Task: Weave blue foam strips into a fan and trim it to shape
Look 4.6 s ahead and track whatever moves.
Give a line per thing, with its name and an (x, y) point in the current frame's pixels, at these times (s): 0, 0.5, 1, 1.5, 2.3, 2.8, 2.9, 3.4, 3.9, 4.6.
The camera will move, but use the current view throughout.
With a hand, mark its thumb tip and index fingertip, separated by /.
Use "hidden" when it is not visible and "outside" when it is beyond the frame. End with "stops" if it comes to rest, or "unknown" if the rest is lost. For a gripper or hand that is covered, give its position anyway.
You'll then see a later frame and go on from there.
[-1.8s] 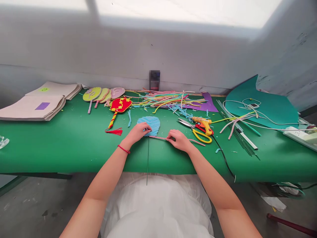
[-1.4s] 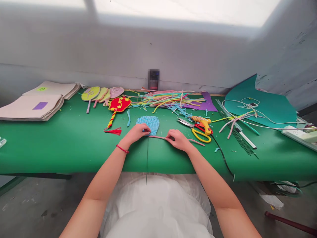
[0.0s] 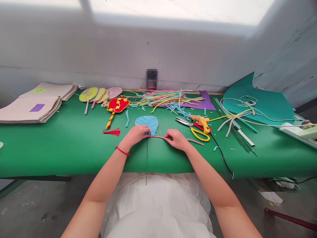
pink pipe cleaner: (164, 138) (165, 138) (164, 137) (164, 137) (164, 136) (160, 135) (160, 135) stops
right hand: (165, 138)/(167, 140) (165, 138)/(167, 140) (165, 138)/(167, 140) (165, 138)/(167, 140) (165, 136)/(166, 138) (160, 136)/(160, 135) stops

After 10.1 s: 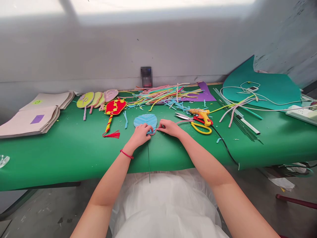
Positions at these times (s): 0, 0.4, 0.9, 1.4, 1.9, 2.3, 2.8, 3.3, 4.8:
left hand: (148, 135)/(152, 132) (147, 135)/(152, 132) (147, 135)/(152, 132) (148, 135)/(152, 132) (148, 135)/(153, 132) (148, 135)/(152, 132) (147, 135)/(152, 132) (148, 135)/(152, 132) (152, 131)/(152, 132)

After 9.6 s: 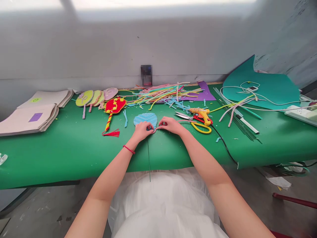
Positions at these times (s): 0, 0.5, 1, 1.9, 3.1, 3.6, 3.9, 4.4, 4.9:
pink pipe cleaner: (158, 128) (157, 128) (157, 127) (158, 127) (156, 127) (157, 128) (157, 128) (158, 129) (155, 134)
left hand: (154, 130)/(153, 130) (154, 130)/(153, 130) (154, 131)/(153, 129) (153, 131)/(154, 128) (150, 128)/(153, 128) (148, 128)/(150, 127) stops
right hand: (158, 128)/(159, 127) (158, 127)/(159, 128) (157, 127)/(158, 127) (159, 127)/(160, 128) (157, 126)/(158, 127) (159, 127)/(159, 127) (159, 128)/(159, 128) (157, 130)/(157, 127) (151, 135)/(151, 131)

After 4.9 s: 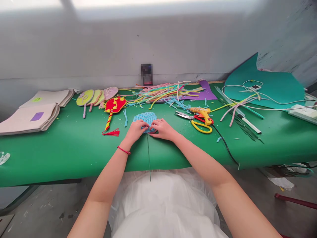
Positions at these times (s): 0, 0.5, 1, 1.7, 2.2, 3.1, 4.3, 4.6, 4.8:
pink pipe cleaner: (155, 134) (151, 133) (155, 132) (160, 129) (189, 138) (187, 136) (170, 134) (176, 141) (175, 143)
left hand: (147, 127)/(149, 128) (147, 129)/(149, 129) (144, 124)/(146, 124) (137, 119)/(135, 116) (142, 121)/(142, 119) (141, 120)/(141, 119) (146, 124)/(147, 124) (151, 128)/(152, 130) (152, 129)/(152, 129)
right hand: (151, 134)/(151, 131) (150, 132)/(151, 131) (152, 132)/(153, 129) (157, 124)/(158, 126) (153, 125)/(153, 122) (152, 125)/(152, 121) (166, 120)/(165, 121) (205, 110)/(207, 112) (207, 113)/(211, 116)

